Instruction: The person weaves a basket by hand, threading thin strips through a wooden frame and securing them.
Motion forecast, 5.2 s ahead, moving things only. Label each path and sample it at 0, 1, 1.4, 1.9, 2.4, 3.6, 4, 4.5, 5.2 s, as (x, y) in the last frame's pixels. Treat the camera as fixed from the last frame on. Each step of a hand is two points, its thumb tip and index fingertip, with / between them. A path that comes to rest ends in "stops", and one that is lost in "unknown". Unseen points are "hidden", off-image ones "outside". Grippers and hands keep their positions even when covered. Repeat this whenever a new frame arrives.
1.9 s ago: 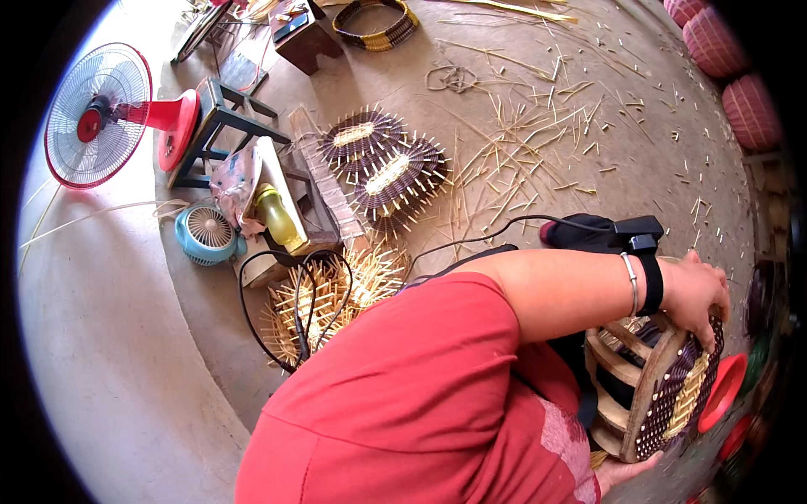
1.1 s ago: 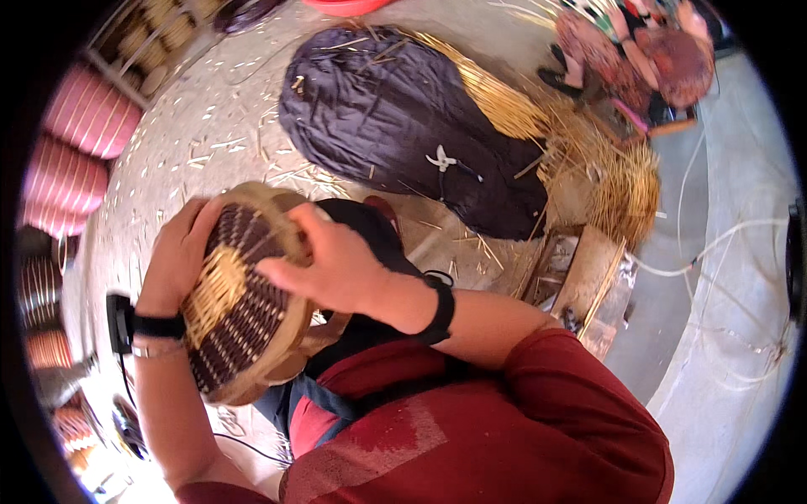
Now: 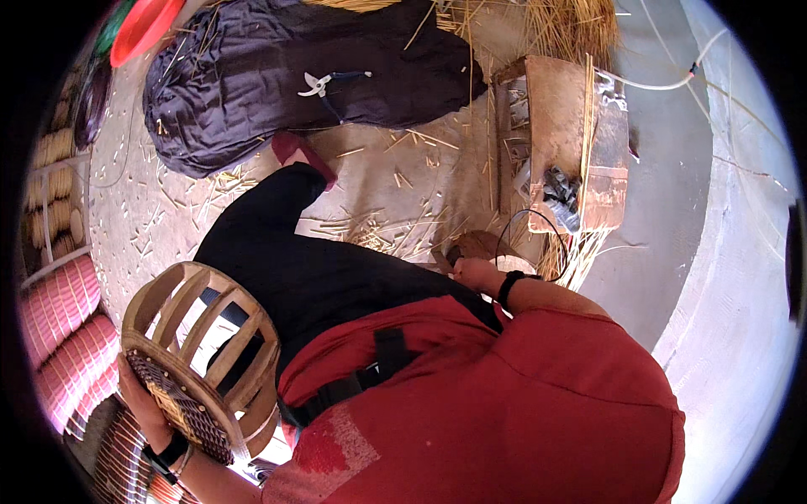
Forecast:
wooden basket frame with woven oval base: (202, 363) (232, 358) (246, 357) (251, 348) (250, 353) (244, 285) (244, 275) (229, 243) (232, 235)
grey string: hidden hidden hidden hidden hidden (508, 24) outside outside hidden
dark purple cloth: (296, 76) (296, 76) (329, 63) (327, 45) (328, 50) (141, 55) stops
left hand: (129, 373)/(144, 360) (134, 388)/(151, 365) (132, 392)/(161, 375) (135, 392)/(150, 353) (125, 395)/(135, 358) (142, 282)/(155, 273) (149, 252)/(164, 256) (139, 190)/(156, 211) (157, 222)/(164, 216)
right hand: (466, 286)/(473, 283) (445, 121)/(452, 119) (452, 100)/(456, 107) (457, 28)/(457, 36) (435, 15)/(437, 19) (539, 12)/(540, 23) unknown

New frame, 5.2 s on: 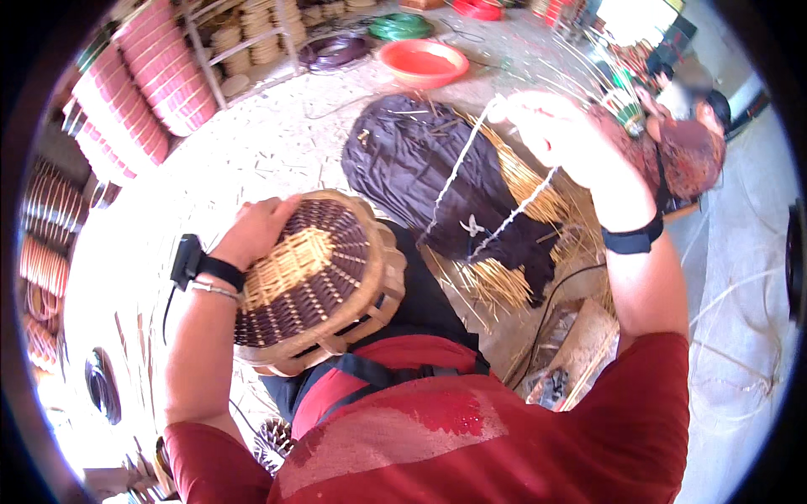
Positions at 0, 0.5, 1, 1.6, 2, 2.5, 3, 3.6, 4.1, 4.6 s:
wooden basket frame with woven oval base: (315, 280) (316, 272) (302, 273) (312, 269) (303, 265) stops
grey string: (479, 129) (379, 176) (385, 181) (399, 173) (422, 177) (267, 179) (289, 240) (290, 236) (301, 235) (298, 249)
left hand: (300, 220)/(299, 219) (326, 206)/(307, 217) (226, 268)/(232, 249) (239, 278)/(241, 257) (200, 242)/(209, 202) (128, 240)/(140, 230) (124, 363)/(130, 355) (230, 316)/(228, 306) (221, 320)/(221, 317) (217, 349)/(218, 348)
right hand: (518, 117)/(500, 128) (384, 206)/(385, 201) (389, 199)/(386, 184) (398, 192)/(399, 182) (410, 148)/(393, 149) (439, 146)/(439, 156) (436, 190)/(437, 192) (442, 196)/(436, 194) (438, 190)/(433, 189) (428, 208)/(420, 201)

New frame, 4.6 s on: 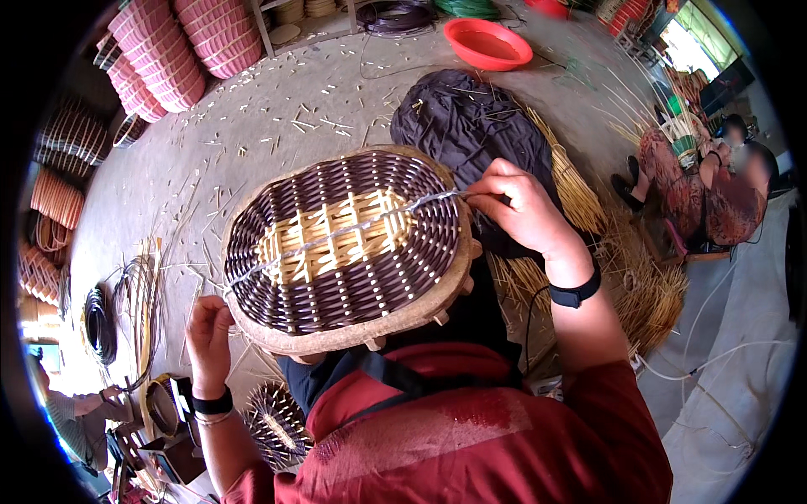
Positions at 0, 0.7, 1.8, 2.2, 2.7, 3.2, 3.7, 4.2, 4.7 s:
wooden basket frame with woven oval base: (349, 249) (349, 249) (335, 241) (343, 240) (336, 241) (337, 246) (329, 249) (329, 249) (339, 246)
grey string: (340, 232) (314, 219) (321, 204) (323, 208) (319, 212) (326, 212) (318, 218) (332, 213) (340, 211)
left hand: (235, 322)/(235, 321) (229, 384)/(226, 377) (347, 284)/(357, 262) (374, 273)/(385, 254) (384, 314)/(399, 330) (429, 370)/(406, 318) (414, 415)/(419, 386) (244, 302)/(234, 282) (270, 293)/(271, 291)
right hand: (486, 212)/(480, 204) (445, 212)/(425, 220) (414, 231)/(391, 253) (411, 234)/(391, 255) (430, 224)/(413, 241) (450, 336)/(450, 334) (404, 340)/(389, 347) (420, 333)/(408, 342) (424, 298)/(407, 286)

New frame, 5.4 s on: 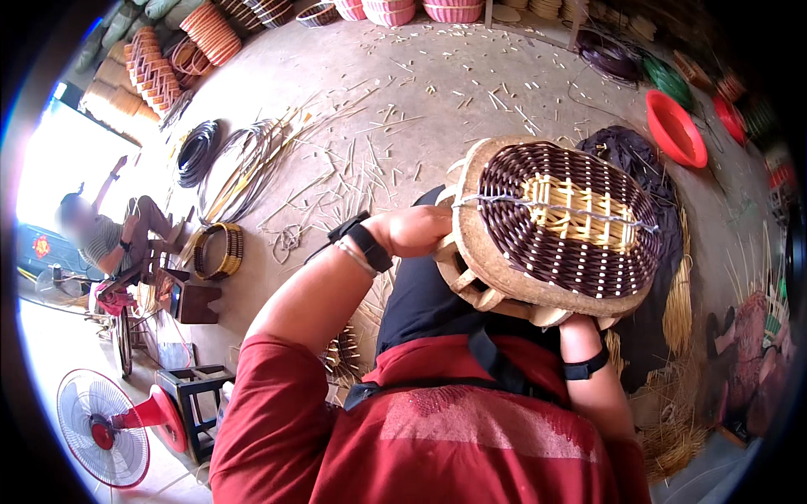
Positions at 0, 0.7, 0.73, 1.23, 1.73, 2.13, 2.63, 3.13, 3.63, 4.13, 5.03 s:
wooden basket frame with woven oval base: (555, 231) (556, 234) (553, 236) (532, 229) (526, 220) (526, 225) (528, 226) (528, 226) (525, 228) (544, 234) (556, 242)
grey string: (561, 209) (572, 216) (573, 216) (542, 199) (533, 198) (535, 207) (539, 214) (537, 215) (533, 216) (559, 217) (575, 219)
left hand: (482, 247)/(501, 244) (514, 259)/(544, 249) (513, 255)/(544, 248) (469, 227)/(510, 236) (490, 254)/(514, 283) (488, 287)/(510, 288) (498, 284)/(513, 275) (495, 298)/(503, 281) (411, 167)/(434, 180) (499, 225)/(518, 235) (501, 260)/(524, 258)
right hand: (553, 262)/(546, 245) (566, 292)/(557, 279) (566, 290)/(557, 277) (554, 281)/(552, 270) (529, 320)/(527, 302) (504, 289)/(493, 271) (513, 287)/(510, 265) (545, 264)/(533, 246) (534, 204)/(526, 182) (589, 223)/(580, 202) (640, 259)/(633, 267)

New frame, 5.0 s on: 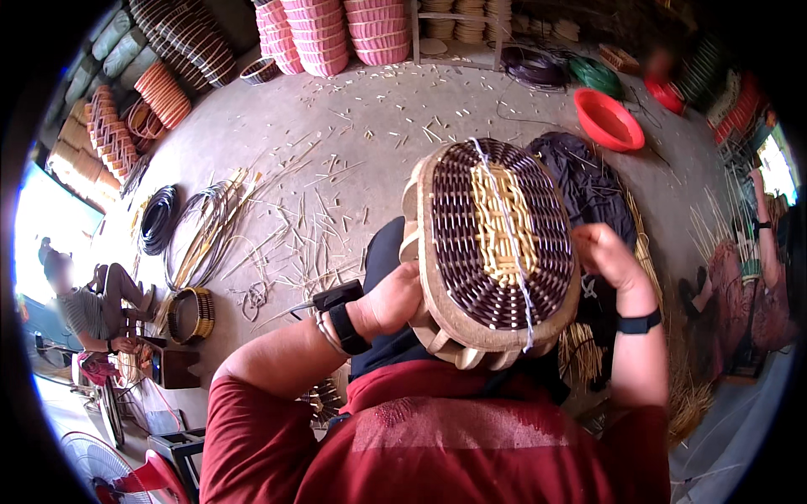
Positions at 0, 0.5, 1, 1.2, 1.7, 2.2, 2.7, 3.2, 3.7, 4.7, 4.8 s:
grey string: (507, 224) (495, 209) (490, 223) (483, 237) (481, 188) (478, 180) (487, 192) (488, 195) (482, 200) (456, 177) (459, 176)
left hand: (443, 279)/(465, 272) (376, 202)/(368, 221) (481, 174)/(478, 174) (492, 191)/(498, 176) (487, 140)/(486, 147) (491, 169)/(502, 172) (492, 168)/(481, 174) (461, 112)/(457, 153) (449, 132)/(438, 172) (446, 187)/(449, 188) (445, 188)/(449, 191)
right hand: (581, 245)/(577, 254) (567, 202)/(575, 223) (592, 149)/(590, 158) (452, 149)/(455, 148) (505, 161)/(491, 171) (494, 189)/(479, 195) (516, 192)/(504, 184) (519, 206)/(510, 213) (502, 195)/(504, 225) (449, 155)/(455, 188) (451, 159)/(456, 191)

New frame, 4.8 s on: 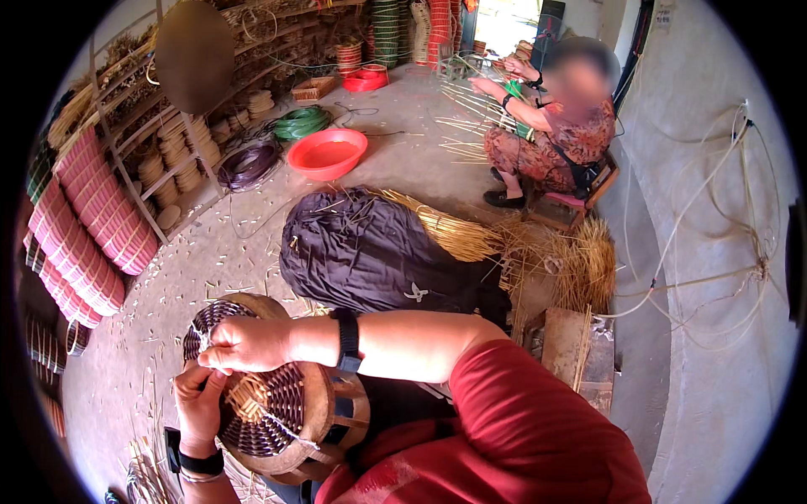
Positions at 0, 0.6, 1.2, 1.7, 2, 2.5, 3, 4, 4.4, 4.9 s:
wooden basket frame with woven oval base: (271, 393) (271, 393) (271, 393) (271, 393) (271, 393) (271, 393) (271, 393) (271, 393) (289, 425) (282, 422)
grey string: (233, 375) (252, 426) (261, 438) (251, 396) (248, 409) (259, 393) (251, 388) (254, 393) (253, 393) (241, 390)
left hand: (236, 389)/(240, 388) (234, 410)/(250, 426) (249, 410)/(253, 406) (236, 403)/(246, 407) (245, 411)/(255, 410) (266, 398)/(263, 392) (256, 395)/(247, 390) (248, 409)/(224, 397) (245, 451)/(233, 440) (230, 453)/(225, 445)
right hand: (214, 378)/(241, 392) (245, 438)/(262, 430) (235, 425)/(240, 411) (262, 389)/(255, 383) (289, 422)/(301, 413) (255, 371)/(265, 382) (263, 392)/(261, 385) (280, 364)/(279, 354) (321, 370)/(313, 344) (309, 371)/(297, 344)

